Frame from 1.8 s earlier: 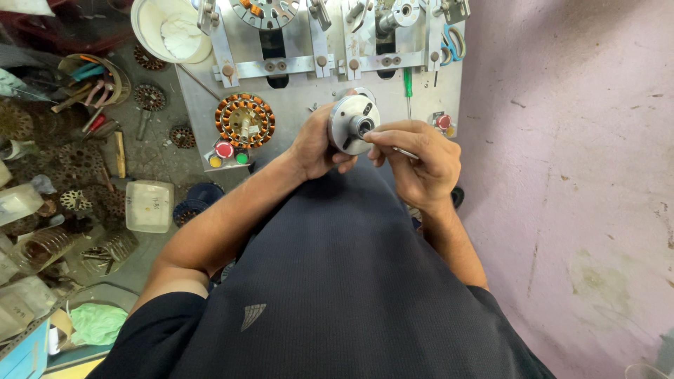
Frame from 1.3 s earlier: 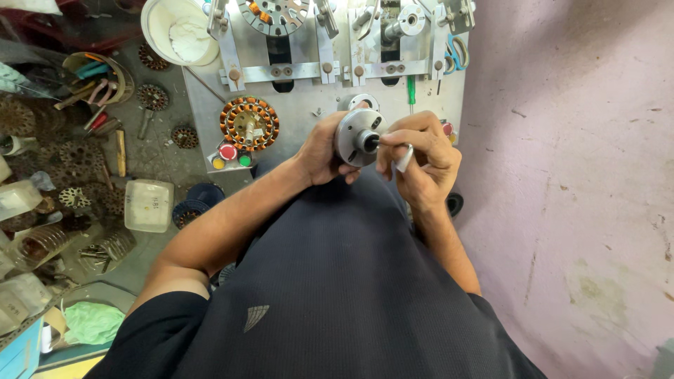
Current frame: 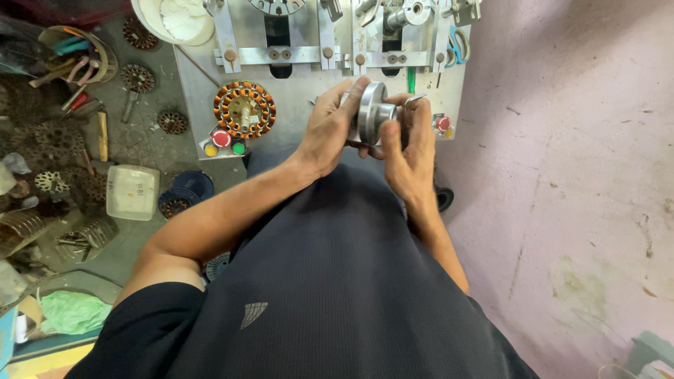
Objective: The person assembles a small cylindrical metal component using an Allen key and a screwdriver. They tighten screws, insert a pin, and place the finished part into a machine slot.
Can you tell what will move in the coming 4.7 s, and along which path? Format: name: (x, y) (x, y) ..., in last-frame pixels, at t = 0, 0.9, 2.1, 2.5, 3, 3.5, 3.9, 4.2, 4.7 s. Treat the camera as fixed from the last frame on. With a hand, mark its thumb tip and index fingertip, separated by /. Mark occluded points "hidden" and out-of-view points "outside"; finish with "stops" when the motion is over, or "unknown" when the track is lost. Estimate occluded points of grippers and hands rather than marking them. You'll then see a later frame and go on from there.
round flanged metal fixture: (372, 113) (389, 117) (361, 123) (363, 123) (365, 135) (365, 122) (385, 113) (401, 114) (429, 122)
Allen key: (414, 99) (447, 118) (422, 150) (411, 165) (402, 151) (462, 122) (438, 107) (445, 106) (475, 125)
small metal slider block: hidden (359, 112) hidden hidden hidden hidden (355, 110) (369, 116) (327, 115)
left hand: (362, 80)/(378, 98) (380, 101)/(388, 104) (348, 118)/(372, 91) (346, 112)/(372, 95) (354, 118)/(372, 118) (352, 111)/(376, 102) (377, 106)/(383, 103) (384, 110)/(391, 106) (340, 114)/(337, 101)
right hand: (396, 119)/(394, 109) (408, 123)/(415, 107) (403, 140)/(418, 135) (386, 151)/(396, 138) (412, 144)/(407, 142) (454, 122)/(451, 117) (401, 121)/(415, 107) (426, 119)/(417, 112) (453, 124)/(446, 123)

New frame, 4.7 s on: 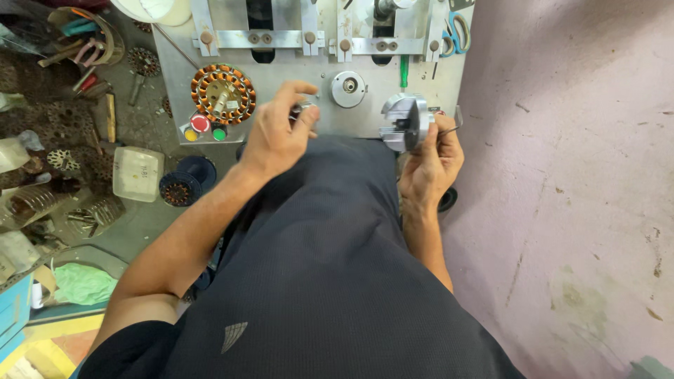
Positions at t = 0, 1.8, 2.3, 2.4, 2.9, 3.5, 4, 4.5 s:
round flanged metal fixture: (405, 122) (506, 68) (507, 60) (506, 60) (519, 41) (490, 60) (478, 64) (493, 81)
Allen key: (454, 126) (546, 53) (549, 43) (549, 46) (557, 32) (462, 101) (453, 105) (468, 113)
right hand: (431, 124)/(424, 124) (530, 67)/(521, 56) (531, 58)/(522, 47) (532, 59)/(523, 49) (538, 48)/(529, 41) (506, 64)/(496, 56) (490, 70)/(479, 62) (505, 81)/(493, 66)

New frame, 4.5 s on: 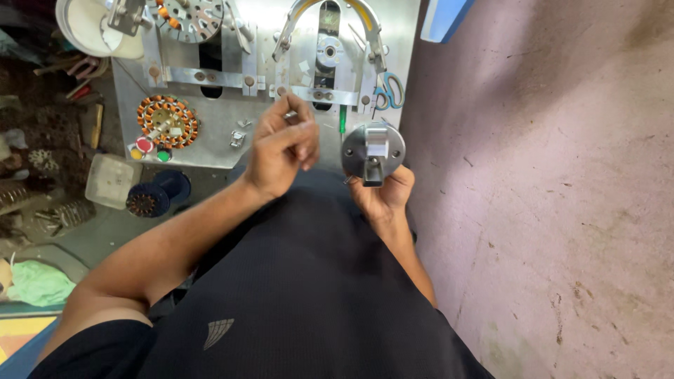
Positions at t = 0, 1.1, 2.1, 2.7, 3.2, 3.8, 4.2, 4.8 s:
round flanged metal fixture: (373, 153) (487, 182) (478, 171) (415, 145) (309, 149) (246, 151) (258, 153) (265, 151)
Allen key: (349, 180) (454, 198) (451, 188) (446, 131) (340, 140) (228, 183) (235, 183) (241, 179)
left hand: (308, 126)/(302, 123) (381, 80)/(385, 76) (390, 67)/(388, 64) (380, 138)/(379, 140) (268, 152)/(276, 156) (184, 157)/(197, 158) (180, 135)/(169, 120) (195, 143)/(193, 116)
right hand: (384, 153)/(372, 138) (492, 187)/(490, 174) (485, 177)/(478, 161) (438, 144)/(425, 131) (325, 153)/(317, 145) (257, 153)/(245, 143) (256, 170)/(261, 150) (260, 166)/(266, 145)

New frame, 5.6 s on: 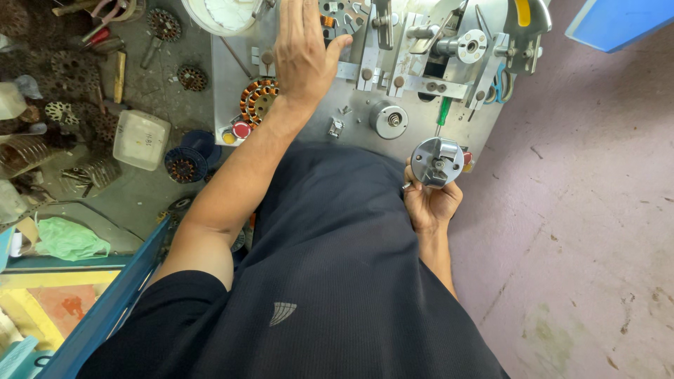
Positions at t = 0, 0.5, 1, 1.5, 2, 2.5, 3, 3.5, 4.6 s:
round flanged metal fixture: (437, 162) (434, 161) (428, 174) (437, 188) (435, 180) stops
Allen key: (408, 185) (406, 185) (401, 197) (406, 207) (470, 188) (470, 195) (470, 199) (479, 205) (398, 201)
small metal slider block: (336, 127) (336, 127) (336, 127) (339, 115) (386, 162) (389, 161) (384, 157) (375, 151) (391, 140)
left hand: (350, 39)/outside (359, 26)/(327, 2) (356, 17)/(331, 9) (339, 136)/(347, 116) (398, 198)/(402, 182) (411, 205)/(409, 187) (414, 196)/(413, 180) (408, 190)/(406, 174) (444, 186)/(419, 175)
right hand: (440, 169)/(439, 158) (439, 165)/(437, 157) (433, 179)/(429, 169) (438, 194)/(440, 190) (448, 187)/(447, 177) (450, 193)/(449, 182) (450, 195)/(448, 187) (455, 196)/(448, 191) (441, 182)/(434, 170)

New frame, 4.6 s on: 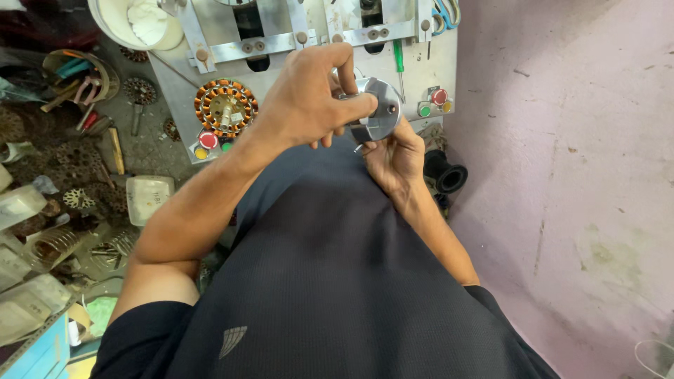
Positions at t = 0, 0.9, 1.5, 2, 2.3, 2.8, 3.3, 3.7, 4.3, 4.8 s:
round flanged metal fixture: (376, 108) (355, 122) (332, 119) (324, 127) (325, 127) (330, 134) (325, 133) (327, 135) (318, 126) (311, 130)
Allen key: (359, 148) (416, 113) (381, 114) (373, 142) (369, 143) (375, 163) (364, 161) (354, 139) (354, 135) (354, 111)
left hand: (370, 98)/(341, 97) (355, 132)/(335, 90) (313, 129)/(331, 82) (300, 129)/(327, 86) (298, 130)/(329, 87) (305, 134)/(335, 95) (301, 135)/(329, 96) (301, 135)/(330, 97) (293, 129)/(321, 93) (288, 119)/(323, 102)
right hand: (394, 113)/(382, 104) (380, 125)/(391, 134) (388, 122)/(367, 122) (399, 138)/(391, 136) (381, 134)/(380, 136) (356, 173)/(367, 156) (357, 167)/(353, 151) (353, 170)/(353, 142) (364, 130)/(358, 116) (358, 136)/(328, 128)

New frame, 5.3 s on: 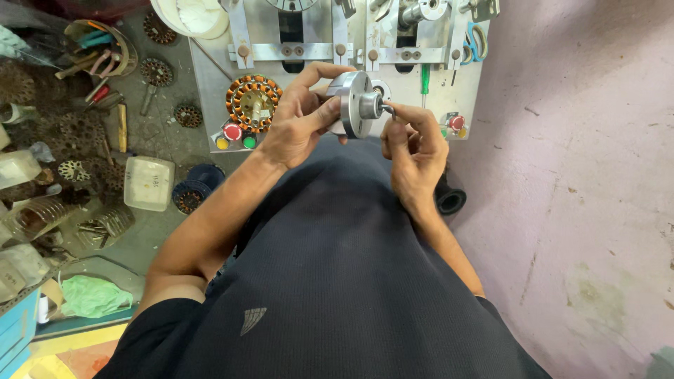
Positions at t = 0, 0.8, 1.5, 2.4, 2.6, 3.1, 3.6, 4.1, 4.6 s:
round flanged metal fixture: (354, 104) (407, 136) (422, 169) (419, 158) (420, 159) (418, 154) (435, 158) (416, 148) (415, 141)
Allen key: (390, 109) (440, 112) (465, 143) (475, 137) (475, 136) (474, 131) (479, 129) (475, 132) (477, 125)
small metal slider block: hidden (376, 129) (394, 179) (382, 156) (384, 159) (381, 157) (403, 168) (385, 144) (380, 139)
left hand: (340, 100)/(351, 73) (387, 142)/(370, 58) (407, 188)/(406, 152) (388, 174)/(376, 115) (392, 176)/(382, 117) (387, 175)/(373, 123) (408, 187)/(390, 128) (408, 168)/(405, 131) (393, 156)/(386, 125)
right hand: (392, 124)/(392, 112) (427, 141)/(435, 122) (425, 173)/(446, 155) (442, 170)/(444, 145) (442, 170)/(442, 148) (442, 165)/(441, 141) (448, 162)/(447, 141) (438, 157)/(442, 140) (439, 146)/(445, 130)

